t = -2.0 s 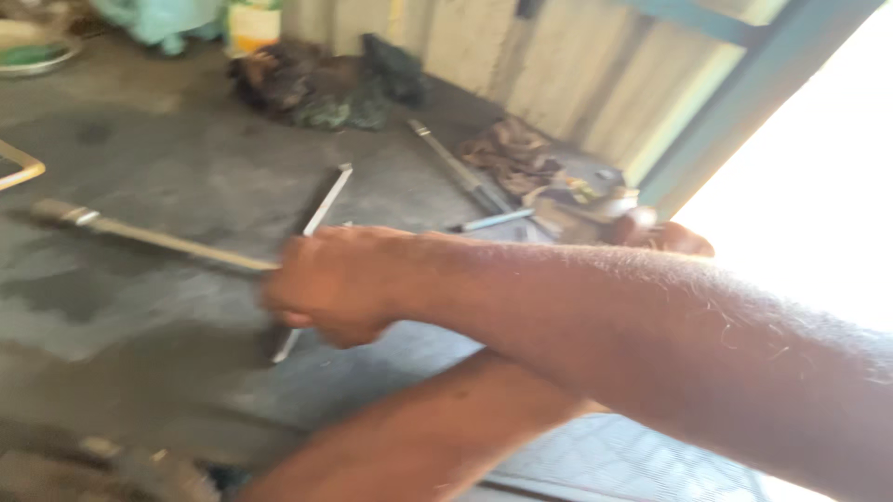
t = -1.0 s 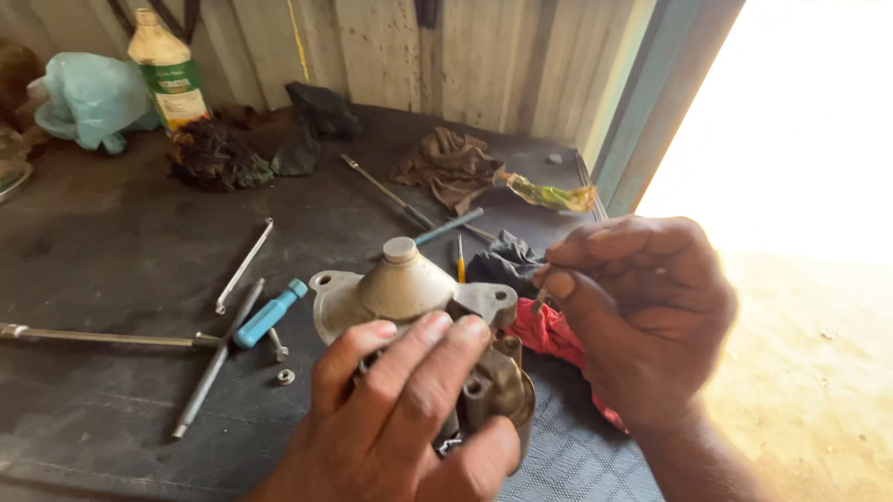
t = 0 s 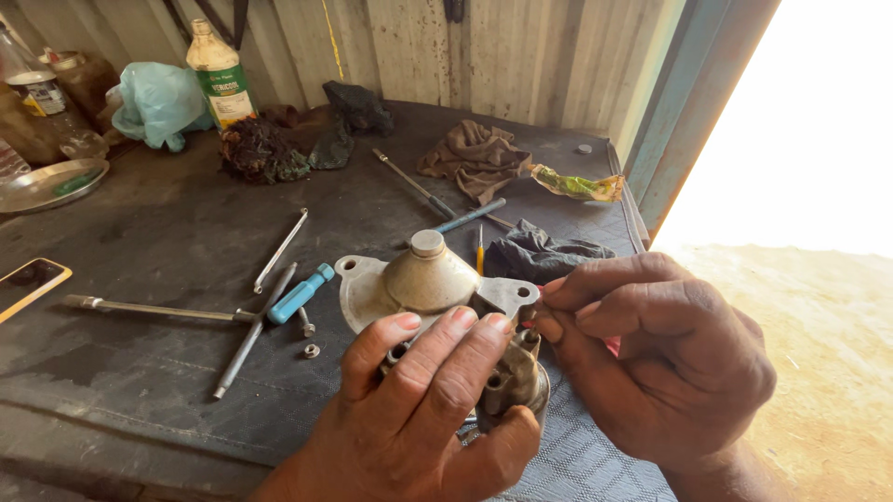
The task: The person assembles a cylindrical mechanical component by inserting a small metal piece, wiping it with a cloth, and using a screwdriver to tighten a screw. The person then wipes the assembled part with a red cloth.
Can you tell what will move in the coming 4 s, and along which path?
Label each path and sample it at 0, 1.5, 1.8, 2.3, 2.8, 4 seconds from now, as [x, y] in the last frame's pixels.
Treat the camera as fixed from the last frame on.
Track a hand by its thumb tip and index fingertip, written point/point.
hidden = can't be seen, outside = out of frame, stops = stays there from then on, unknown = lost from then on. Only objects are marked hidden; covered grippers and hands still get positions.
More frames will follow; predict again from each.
long green-handled screwdriver: hidden [626, 274] [640, 254] [677, 200] [658, 224] [596, 133]
small metal screw: [529, 321] [506, 321] [506, 324] [500, 324] [498, 320] [524, 324]
left hand: [510, 413]/[520, 409] [489, 431]/[496, 397] [484, 427]/[494, 401] [482, 421]/[489, 403] [480, 427]/[486, 400] [489, 421]/[508, 401]
right hand: [545, 314]/[596, 309] [708, 206]/[701, 199] [602, 288]/[626, 288] [756, 141]/[762, 128] [727, 134]/[660, 125] [597, 79]/[587, 34]

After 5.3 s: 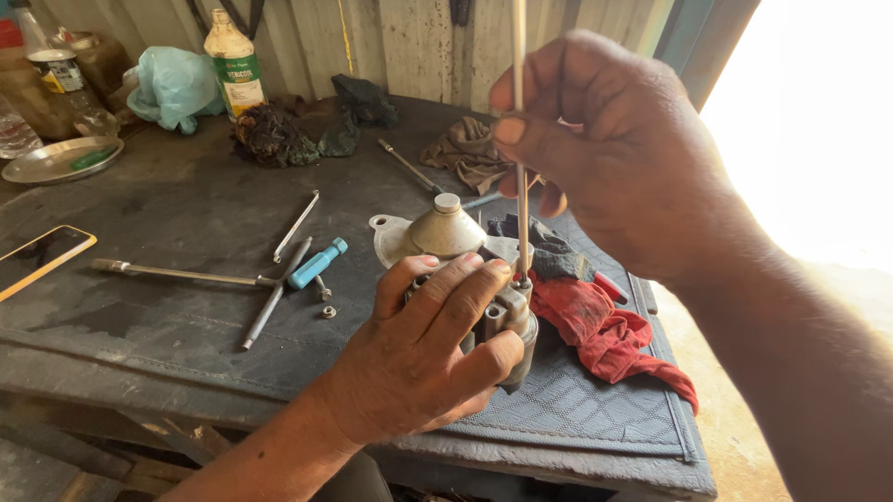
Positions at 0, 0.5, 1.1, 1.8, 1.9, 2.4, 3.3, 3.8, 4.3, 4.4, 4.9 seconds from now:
long green-handled screwdriver: [519, 119] [526, 111] [531, 106] [539, 104] [547, 108] [521, 107] [602, 82] [524, 340] [527, 367] stops
small metal screw: [522, 283] [524, 283] [528, 282] [529, 284] [526, 282] [524, 284] [521, 280] [507, 270] [510, 273] [505, 273] hidden
left hand: [493, 358]/[510, 338] [495, 354]/[509, 340] [496, 355]/[516, 336] [494, 359]/[517, 336] [494, 357]/[517, 335] [493, 360]/[511, 338] [485, 378]/[509, 337] [485, 368]/[498, 322] [488, 365]/[504, 317] [485, 366]/[507, 315] [507, 424]/[529, 256]
right hand: [505, 130]/[514, 117] [499, 140]/[528, 127] [513, 145]/[539, 125] [500, 177]/[526, 147] [506, 166]/[500, 149] [494, 190]/[537, 169] [567, 132]/[588, 140] [525, 277]/[515, 273] [471, 376]/[478, 309] stops

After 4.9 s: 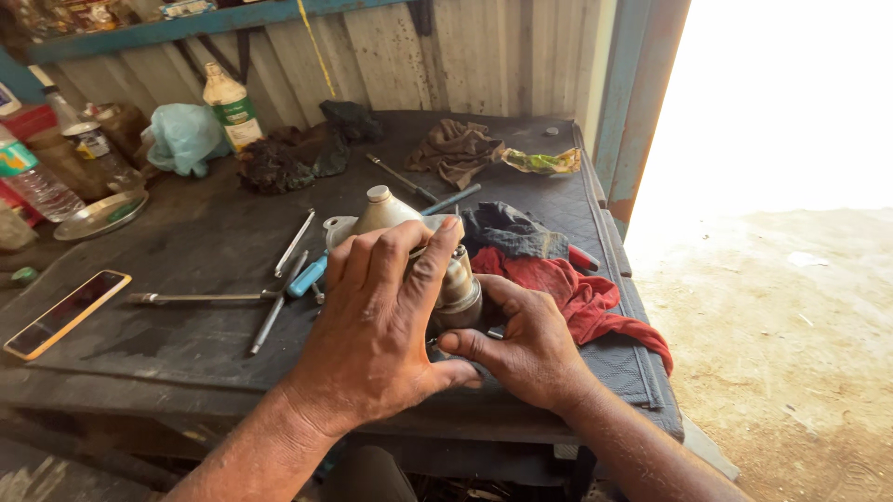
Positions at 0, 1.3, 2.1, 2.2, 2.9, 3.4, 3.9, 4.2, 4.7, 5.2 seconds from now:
metal starter motor: [426, 262] [413, 297] [417, 300] [418, 300] [419, 298] [421, 294] [421, 295] [428, 282] [406, 257] [397, 250]
left hand: [472, 384]/[455, 226] [410, 253]/[410, 240] [405, 259]/[406, 251] [404, 263]/[407, 255] [390, 274]/[405, 261] [405, 269]/[412, 258] [422, 262]/[414, 258] [463, 334]/[435, 257] [460, 379]/[454, 235] [455, 323]/[452, 230]
right hand: [440, 345]/[448, 288] [423, 368]/[429, 298] [419, 373]/[431, 296] [418, 373]/[432, 294] [415, 368]/[433, 291] [419, 358]/[432, 281] [418, 357]/[429, 280] [422, 346]/[436, 276] [424, 345]/[438, 277] [427, 336]/[437, 279]

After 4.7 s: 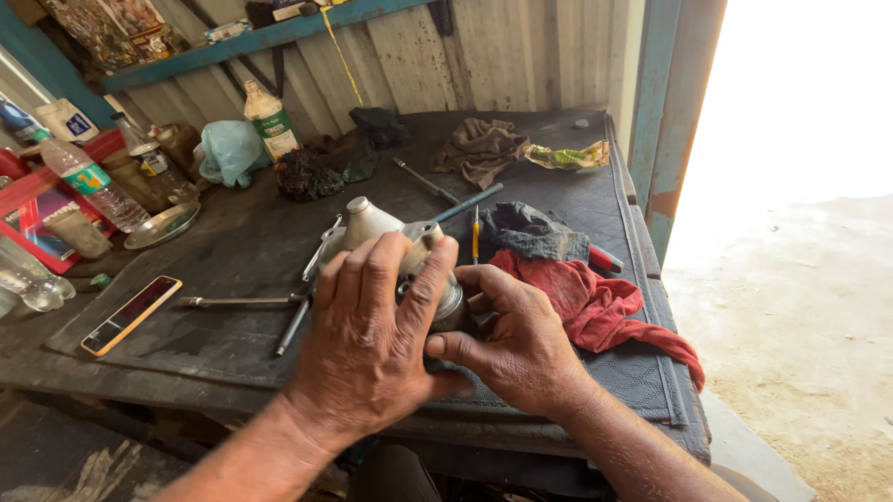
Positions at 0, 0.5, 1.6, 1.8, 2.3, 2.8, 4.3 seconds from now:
metal starter motor: [409, 262] [400, 256] [382, 274] [371, 276] [382, 283] [383, 284] [389, 277]
long green-handled screwdriver: hidden hidden hidden hidden [466, 341] [466, 341] [373, 102]
left hand: [466, 385]/[447, 241] [462, 328]/[446, 235] [431, 348]/[406, 264] [440, 352]/[399, 273] [436, 365]/[395, 266] [434, 365]/[398, 268] [438, 366]/[419, 309]
right hand: [429, 350]/[447, 281] [432, 341]/[445, 283] [416, 367]/[433, 293] [438, 343]/[439, 283] [469, 258]/[482, 251] [476, 288]/[477, 278] [372, 166]/[367, 150]

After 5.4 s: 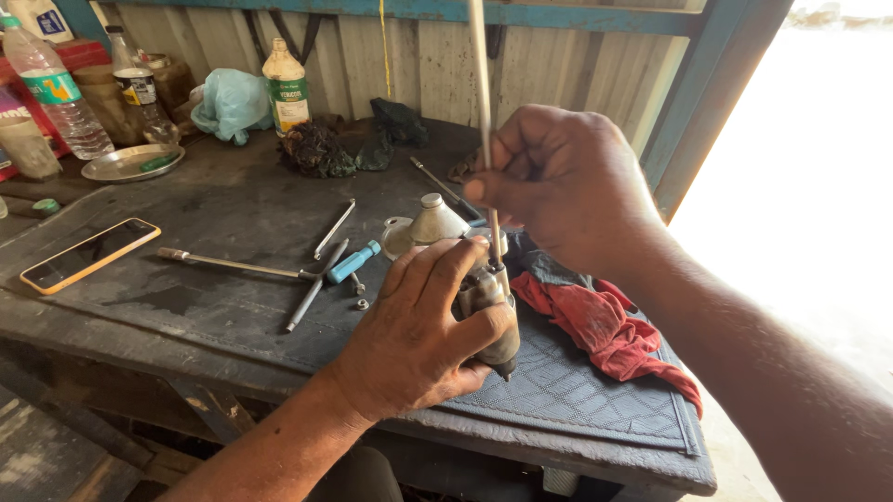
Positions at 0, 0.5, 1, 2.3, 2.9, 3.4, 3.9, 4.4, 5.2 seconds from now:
metal starter motor: [465, 273] [463, 274] [462, 273] [477, 273] [481, 270] [486, 262] [475, 270] [471, 272] [475, 247]
long green-handled screwdriver: [484, 119] [443, 114] [465, 112] [496, 114] [494, 105] [568, 227] [557, 223] [533, 226] [517, 217]
left hand: [484, 369]/[505, 308] [485, 368]/[506, 307] [484, 374]/[505, 305] [487, 373]/[516, 310] [485, 373]/[515, 308] [470, 294]/[506, 224] [491, 261]/[510, 219] [508, 229]/[496, 215] [507, 319]/[461, 239]
right hand: [473, 184]/[499, 180] [455, 199]/[439, 188] [444, 178]/[450, 160] [471, 161]/[502, 162] [491, 160]/[507, 155] [548, 223]/[548, 225] [540, 230]/[532, 229] [530, 233]/[517, 232] [520, 244]/[504, 235]

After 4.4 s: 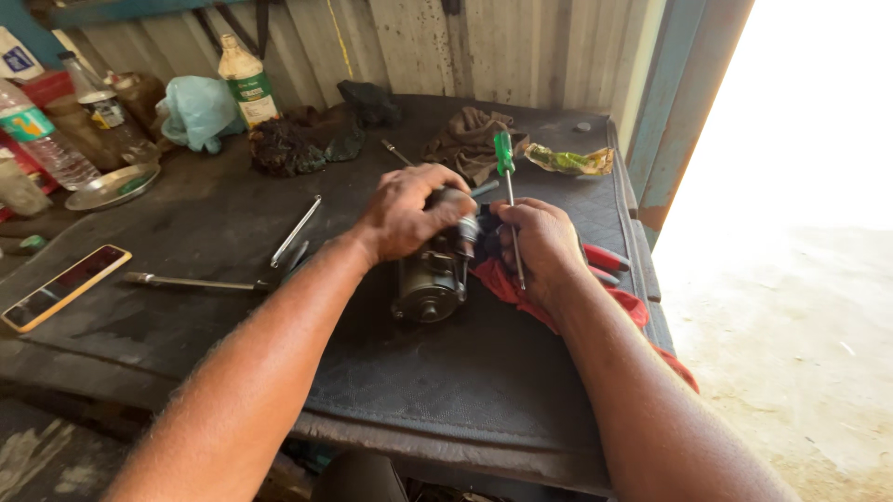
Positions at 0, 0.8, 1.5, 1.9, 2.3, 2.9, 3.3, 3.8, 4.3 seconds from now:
metal starter motor: [437, 262] [433, 235] [400, 269] [408, 270] [441, 223] [445, 214] stops
long green-handled screwdriver: [511, 199] [486, 193] [507, 194] [521, 179] [630, 168] [509, 248] [557, 279] [566, 277] [556, 300]
left hand: [468, 209]/[461, 194] [478, 312]/[417, 227] [317, 281]/[338, 220] [362, 292]/[391, 247] [409, 211]/[418, 190] [416, 212]/[420, 182] stops
right hand: [504, 209]/[492, 209] [490, 223]/[473, 215] [494, 214]/[488, 213] [501, 196]/[503, 192] [571, 163]/[571, 160] [528, 216]/[516, 175] [504, 277]/[501, 274] [597, 330]/[591, 276] [602, 354]/[599, 316]

